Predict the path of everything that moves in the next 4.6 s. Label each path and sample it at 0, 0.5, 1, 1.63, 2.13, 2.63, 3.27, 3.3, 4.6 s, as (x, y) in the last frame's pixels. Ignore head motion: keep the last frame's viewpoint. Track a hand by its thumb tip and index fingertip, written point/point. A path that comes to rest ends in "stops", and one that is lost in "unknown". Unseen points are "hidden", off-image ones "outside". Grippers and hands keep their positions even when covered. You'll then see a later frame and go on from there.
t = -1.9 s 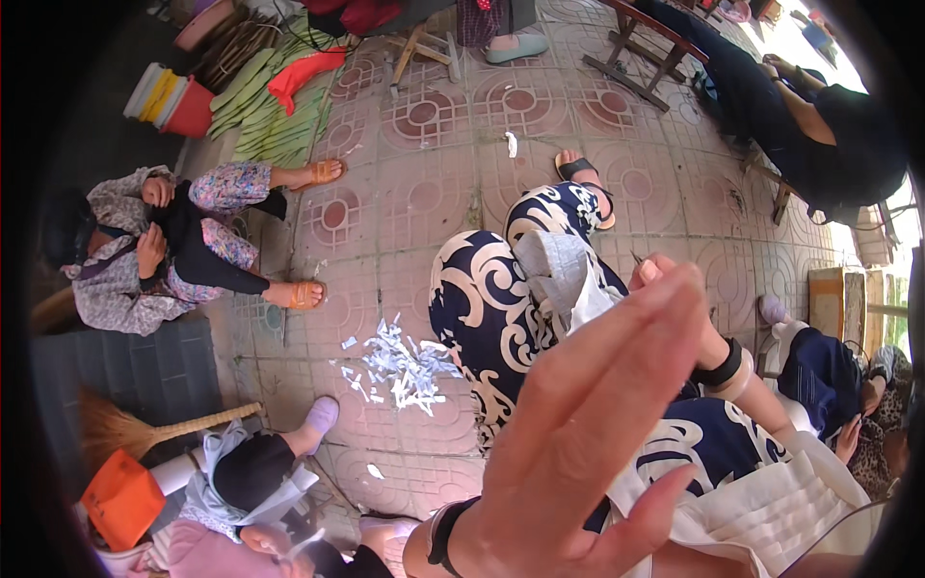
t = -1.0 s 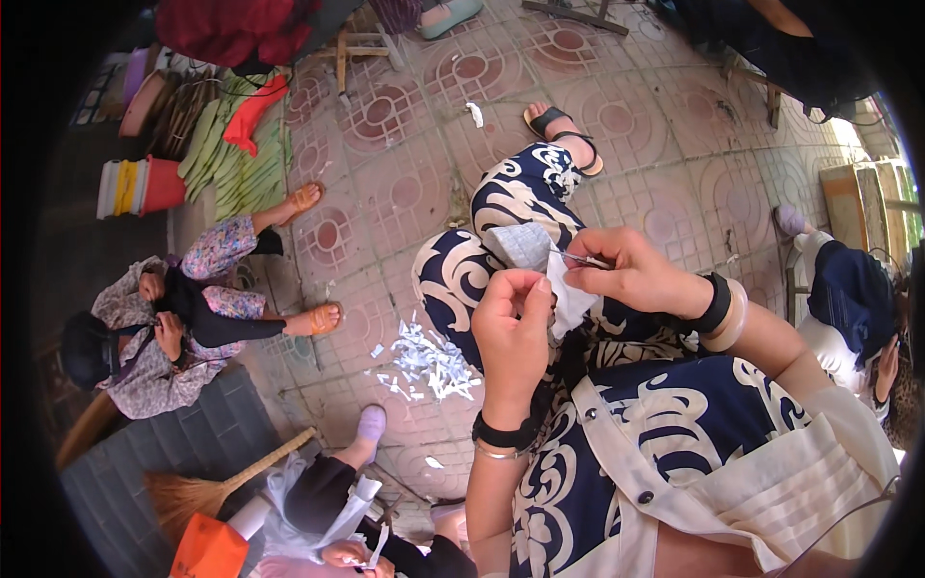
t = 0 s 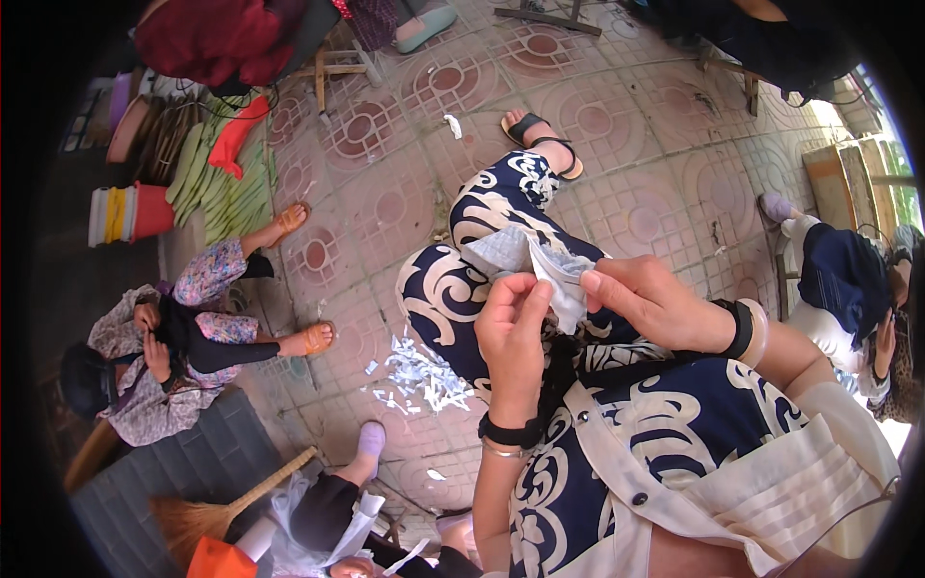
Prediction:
white and grey fabric piece: (538, 266) (540, 268) (534, 267) (535, 266) (536, 266) (522, 270) (524, 283) stops
small metal thread snips: hidden hidden hidden hidden hidden (576, 271) (576, 246) (574, 245) hidden
left hand: (543, 283)/(543, 282) (550, 287)/(549, 285) (553, 288)/(553, 280) (554, 292)/(556, 282) (549, 290)/(550, 283) (542, 309)/(530, 313) (514, 311)/(508, 312) (514, 311)/(507, 311) (507, 307)/(500, 317)
right hand: (592, 279)/(603, 308) (585, 279)/(601, 309) (584, 269)/(590, 309) (581, 273)/(598, 308) (586, 266)/(592, 299) (558, 290)/(563, 283) (553, 273)/(569, 279) (552, 273)/(570, 279) (588, 238)/(586, 281)

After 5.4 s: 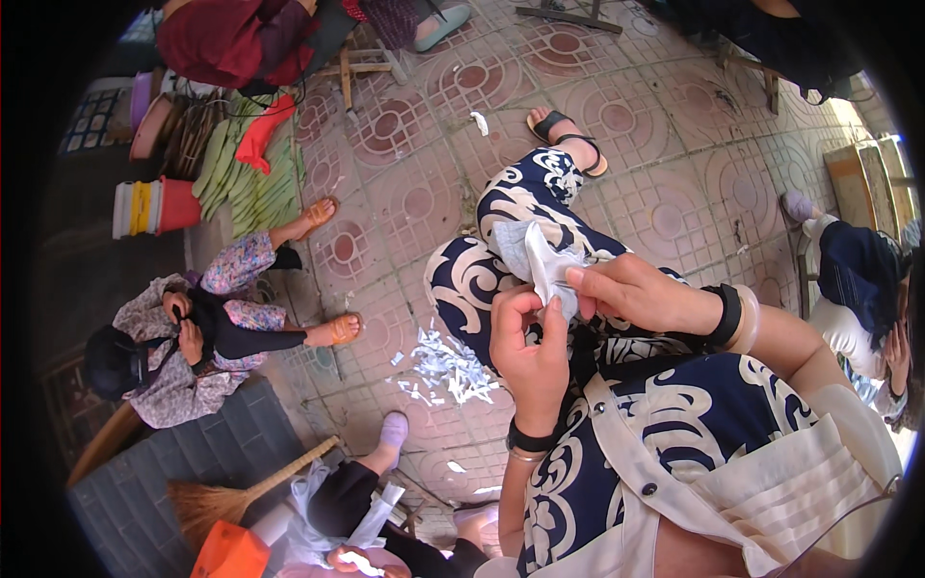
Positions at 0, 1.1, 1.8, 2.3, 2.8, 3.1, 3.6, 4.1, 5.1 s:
white and grey fabric piece: (541, 263) (541, 265) (542, 275) (532, 277) (521, 284) (515, 280) (515, 278) (521, 267) (524, 271)
small metal thread snips: hidden (581, 290) (595, 276) (587, 267) (579, 257) (562, 275) (561, 264) hidden hidden
left hand: (555, 301)/(543, 302) (558, 302)/(547, 304) (541, 307)/(533, 307) (518, 310)/(513, 303) (507, 308)/(499, 305) (525, 312)/(515, 308) (512, 315)/(503, 315) (524, 307)/(512, 304) (530, 313)/(518, 305)
right hand: (573, 273)/(598, 317) (582, 260)/(587, 317) (598, 250)/(603, 310) (568, 289)/(593, 335) (560, 281)/(574, 275) (550, 298)/(562, 289) (548, 283)/(563, 283) (558, 281)/(581, 311) (555, 280)/(580, 314)

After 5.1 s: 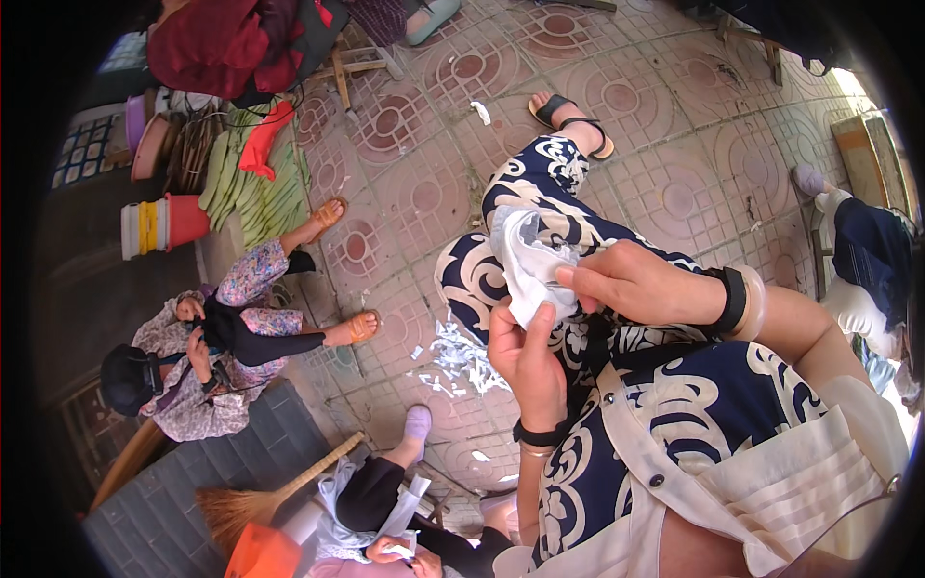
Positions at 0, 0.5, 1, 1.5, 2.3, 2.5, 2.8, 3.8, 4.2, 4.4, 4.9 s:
left hand: (541, 308)/(530, 300) (545, 308)/(535, 299) (564, 307)/(550, 292) (556, 308)/(544, 301) (565, 309)/(554, 309) (571, 310)/(561, 310) (574, 310)/(563, 304) (555, 315)/(538, 300) (551, 314)/(537, 304) (550, 314)/(536, 305) (552, 309)/(541, 299)
right hand: (564, 275)/(592, 306) (567, 275)/(595, 308) (565, 266)/(592, 304) (570, 272)/(595, 308) (573, 276)/(600, 308) (572, 274)/(596, 310) (574, 273)/(595, 311) (584, 286)/(602, 314) stops

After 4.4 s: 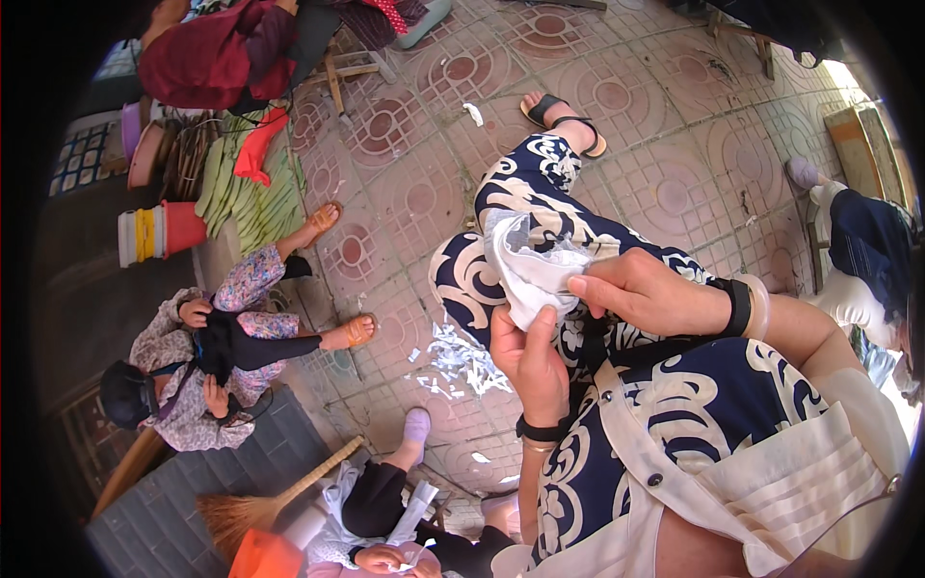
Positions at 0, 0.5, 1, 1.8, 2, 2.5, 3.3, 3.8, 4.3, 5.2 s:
white and grey fabric piece: (530, 269) (530, 268) (531, 269) (532, 270) (534, 272) (534, 271) (533, 266) (545, 257) stops
left hand: (545, 311)/(531, 302) (546, 306)/(536, 296) (548, 307)/(536, 296) (549, 310)/(536, 298) (553, 310)/(538, 299) (554, 311)/(540, 304) (529, 294)/(523, 291) (546, 286)/(539, 281) (549, 287)/(544, 281) (569, 294)/(562, 294)
right hand: (579, 283)/(598, 309) (577, 284)/(595, 309) (580, 283)/(596, 310) (584, 297)/(599, 296) (583, 296)/(601, 298) (567, 278)/(577, 254) (569, 277)/(580, 265) (591, 261)/(610, 284) (593, 262)/(607, 287) (592, 259)/(607, 294)

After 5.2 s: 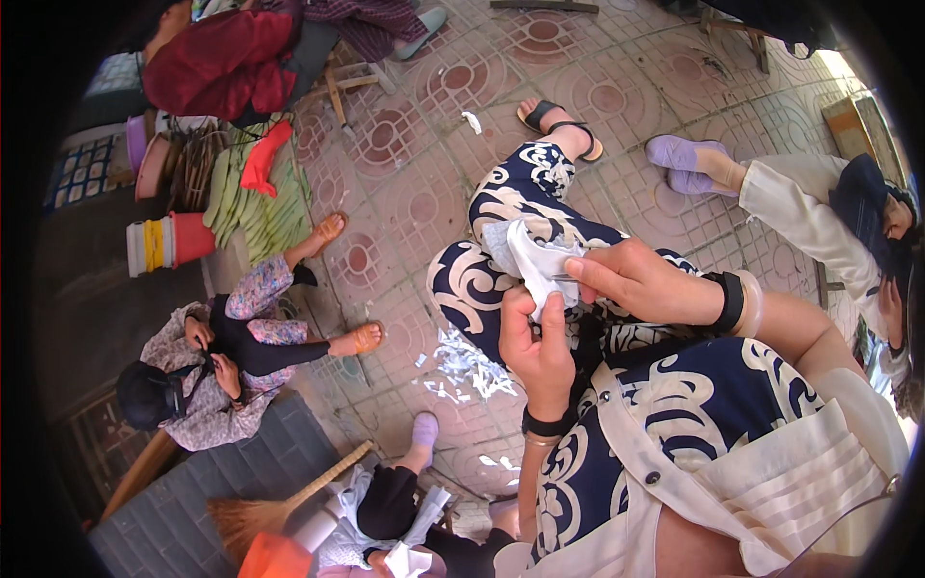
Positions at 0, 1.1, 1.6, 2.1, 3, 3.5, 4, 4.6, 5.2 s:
white and grey fabric piece: (536, 263) (529, 269) (527, 274) (529, 271) (526, 273) (535, 266) (531, 277) (542, 277) (534, 282)
small metal thread snips: hidden (593, 229) (561, 222) (560, 238) (587, 252) (571, 240) (559, 248) (562, 245) (556, 251)
left hand: (557, 297)/(550, 298) (531, 300)/(524, 291) (497, 302)/(502, 295) (512, 282)/(514, 282) (502, 280)/(510, 279) (519, 280)/(521, 281) (514, 293)/(516, 291) (456, 377)/(428, 353) outside
right hand: (576, 263)/(595, 297) (565, 266)/(576, 234) (552, 253)/(558, 254) (554, 269)/(557, 266) (568, 283)/(576, 245) (553, 274)/(558, 232) (538, 284)/(544, 257) (549, 276)/(557, 262) (546, 275)/(553, 263)

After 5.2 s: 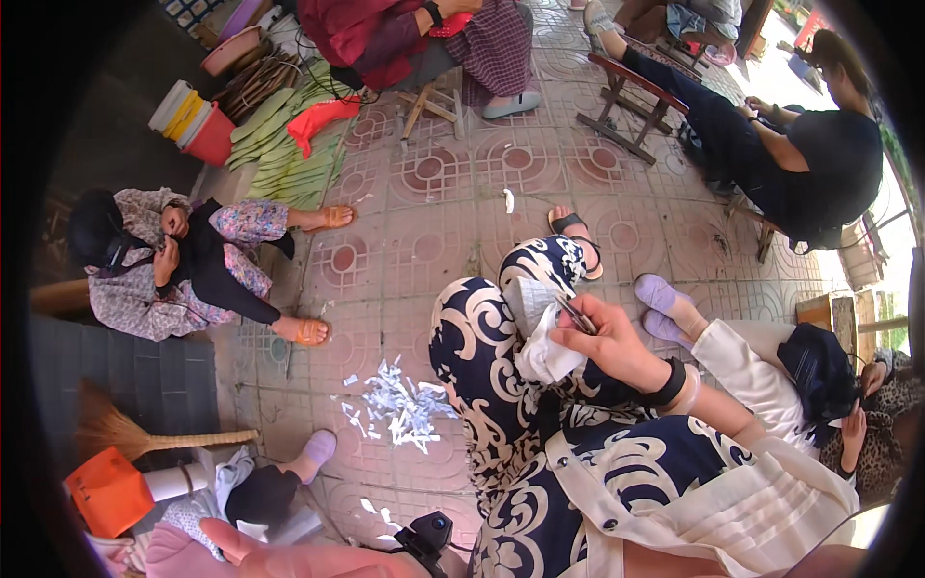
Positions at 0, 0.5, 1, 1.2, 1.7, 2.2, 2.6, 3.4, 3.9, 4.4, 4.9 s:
white and grey fabric piece: (545, 332) (549, 327) (547, 334) (550, 339) (548, 330) (553, 329) (560, 318) stops
small metal thread snips: (575, 315) (584, 309) (582, 310) (577, 308) (579, 334) (585, 326) (585, 328) (586, 317) (595, 315) (603, 314) (613, 312)
left hand: outside outside outside (473, 369)/(454, 339) (543, 349)/(539, 349) (549, 340)/(545, 343) (560, 330)/(559, 332) (570, 333)/(570, 335) (565, 333)/(566, 333) (568, 335)/(569, 334) (571, 339)/(568, 341)
right hand: (559, 330)/(567, 324) (561, 329)/(568, 322) (558, 330)/(565, 321) (555, 326)/(564, 317) (562, 343)/(568, 336) (567, 341)/(570, 340) (597, 333)/(594, 365) (600, 316)/(589, 351) (597, 329)/(590, 361) (596, 323)/(588, 357) (594, 315)/(595, 318)

